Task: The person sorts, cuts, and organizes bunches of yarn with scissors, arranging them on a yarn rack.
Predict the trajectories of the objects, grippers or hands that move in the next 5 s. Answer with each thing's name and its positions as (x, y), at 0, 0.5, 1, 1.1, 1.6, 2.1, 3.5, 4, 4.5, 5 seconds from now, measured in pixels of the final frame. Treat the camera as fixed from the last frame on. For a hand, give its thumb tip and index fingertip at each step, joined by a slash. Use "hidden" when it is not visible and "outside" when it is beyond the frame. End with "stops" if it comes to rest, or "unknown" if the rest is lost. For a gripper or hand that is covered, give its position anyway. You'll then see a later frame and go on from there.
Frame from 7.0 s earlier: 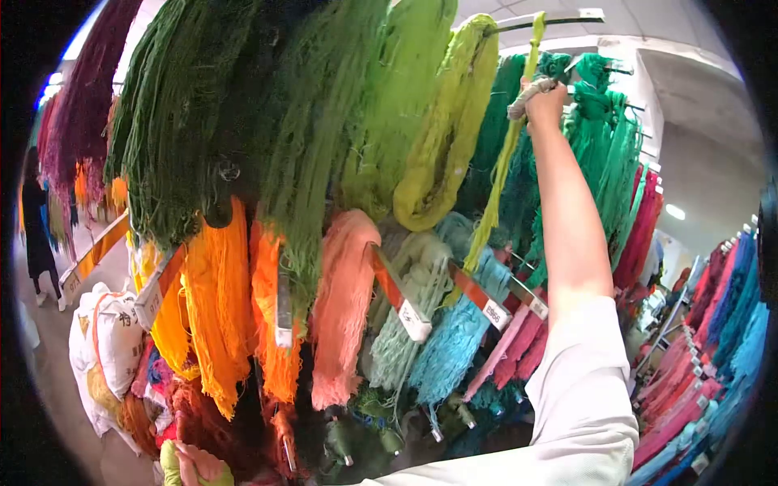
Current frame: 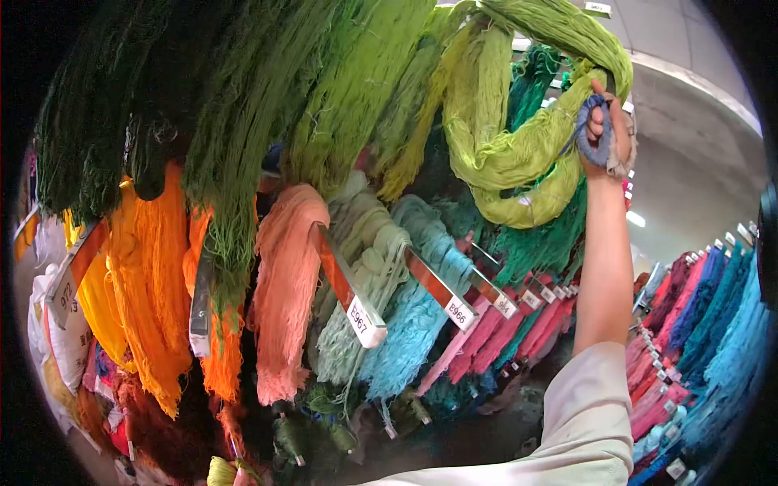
scissors with wrapped handles: (604, 136) (601, 163) (388, 393) (318, 439) outside hidden hidden hidden hidden hidden
large looped yellow-green yarn hank: (523, 140) (516, 145) (404, 126) (404, 126) hidden hidden hidden hidden hidden hidden
right hand: (620, 103)/(593, 81) (612, 125)/(582, 108) (572, 334)/(555, 302) (513, 432)/(501, 412) outside unknown

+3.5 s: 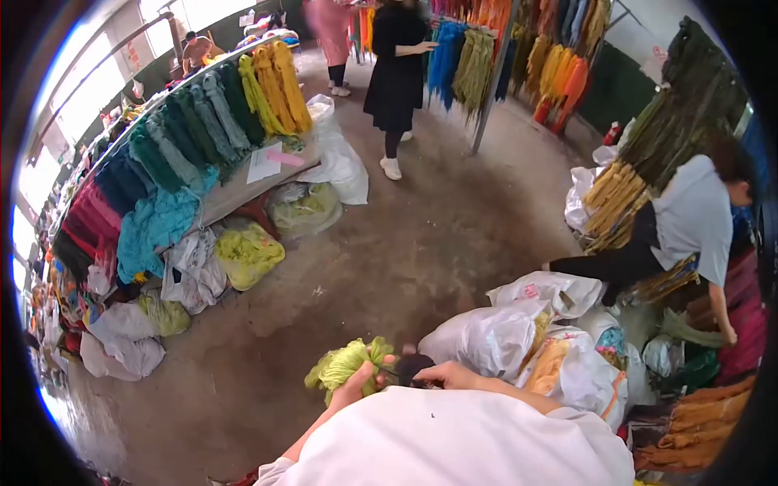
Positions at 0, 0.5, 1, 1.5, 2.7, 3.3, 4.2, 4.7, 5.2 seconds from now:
lime green yarn skein: (349, 366) (422, 184) (446, 119) (414, 70) (326, 26) (294, 25) (270, 15) (275, 12) (284, 9)
scissors with wrapped handles: (407, 377) (457, 227) (476, 140) (447, 77) (349, 28) (307, 23) (311, 23) (323, 28) (321, 24)
left hand: (368, 364)/(372, 349) (432, 179)/(441, 186) (456, 114)/(460, 119) (417, 65)/(421, 67) (326, 25)/(328, 26) (288, 25)/(288, 26) (264, 10)/(264, 12) (272, 6)/(271, 8) (280, 3)/(279, 4)
right hand: (421, 395)/(412, 381) (468, 242)/(461, 234) (483, 145)/(479, 148) (452, 79)/(451, 81) (346, 29)/(347, 30) (303, 23)/(304, 24) (310, 22)/(310, 24) (320, 29)/(324, 29) (318, 25)/(321, 25)

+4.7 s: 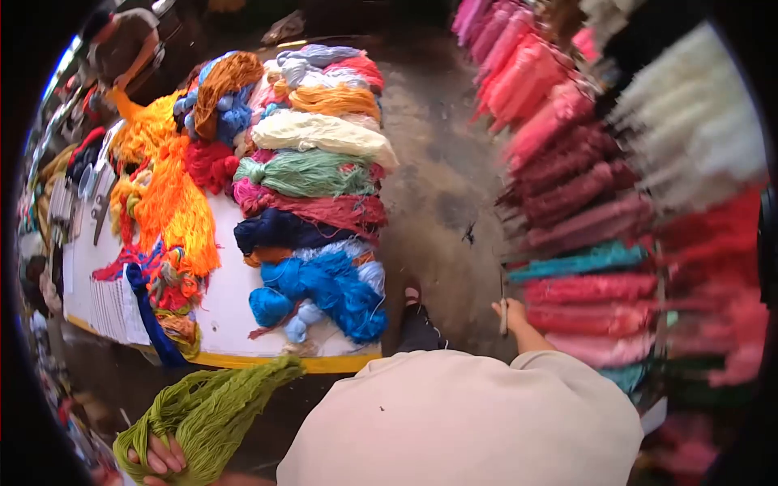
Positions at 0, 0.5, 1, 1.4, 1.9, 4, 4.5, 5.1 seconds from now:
lime green yarn skein: (207, 413) (256, 330) (257, 118) outside outside (125, 53) (99, 80) (76, 109)
scissors with wrapped handles: (503, 310) (510, 205) (482, 109) (439, 18) outside (124, 18) (91, 55) (65, 93)
left hand: outside/(145, 462) (197, 232)/(188, 192) outside outside outside (126, 24)/(124, 28) unknown
right hand: (492, 305)/(503, 305) (498, 197)/(505, 198) (479, 112)/(483, 111) (483, 107)/(487, 113) outside (123, 19)/(122, 19) unknown

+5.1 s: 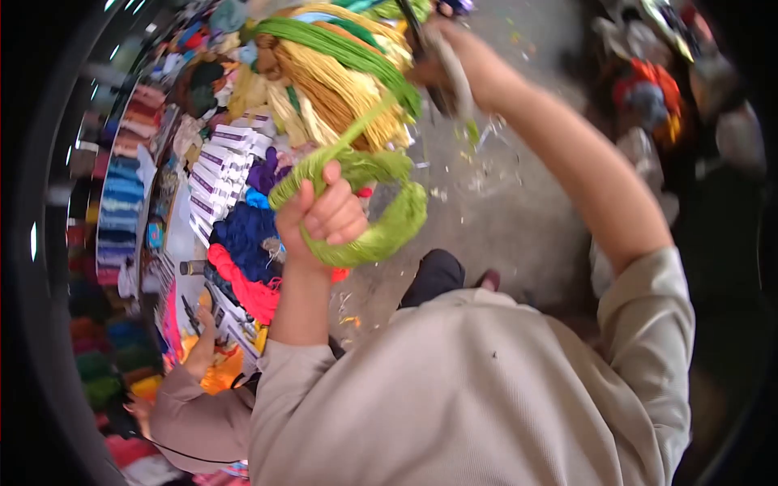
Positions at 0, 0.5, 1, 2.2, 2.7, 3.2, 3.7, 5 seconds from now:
lime green yarn skein: (355, 204) (380, 118) (343, 96) (298, 74) stops
scissors with wrapped handles: (435, 61) (387, 27) outside outside outside outside outside outside
frayed light green yarn bunch: hidden (392, 5) (392, 5) (381, 8) outside (280, 33) outside outside
left hand: (293, 179)/(327, 163) (287, 13)/(296, 1) (273, 44)/(272, 40) (410, 5)/(410, 2) outside (258, 30)/(242, 42) outside outside
right hand: (413, 72)/(413, 49) (367, 48)/(356, 26) outside outside outside outside outside outside

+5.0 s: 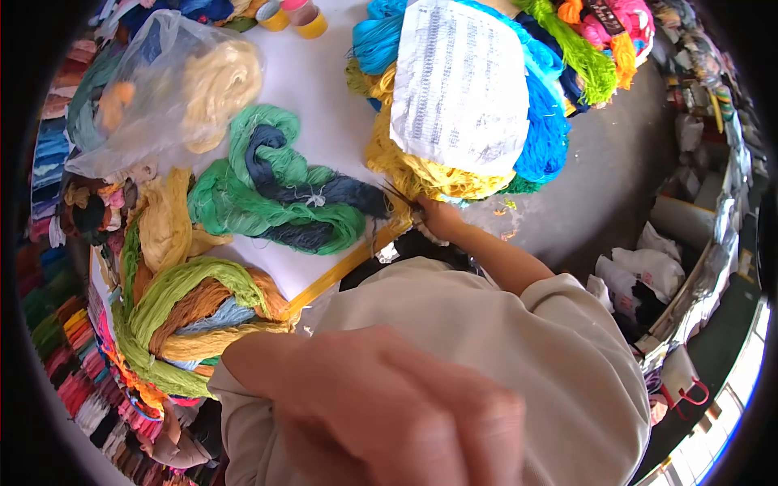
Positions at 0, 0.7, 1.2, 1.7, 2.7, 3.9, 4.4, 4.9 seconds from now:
scissors with wrapped handles: (411, 207) (420, 204) (419, 201) (418, 196) (416, 194) (329, 220) (510, 243) (404, 334)
emerald green yarn skein: (261, 215) (261, 215) (261, 215) (268, 209) (270, 220) (266, 221) (234, 326) (284, 358)
left hand: outside (283, 263)/(293, 258) (316, 235)/(319, 231) (327, 220)/(332, 218) (321, 250)/(321, 246) (336, 285)/(330, 281) (219, 406)/(201, 392) (276, 433)/(260, 415)
right hand: (419, 215)/(416, 203) (415, 207)/(415, 192) (415, 203)/(415, 193) (416, 207)/(414, 192) (419, 196)/(416, 196) (336, 244)/(319, 230) (524, 263)/(520, 264) (403, 353)/(396, 334)

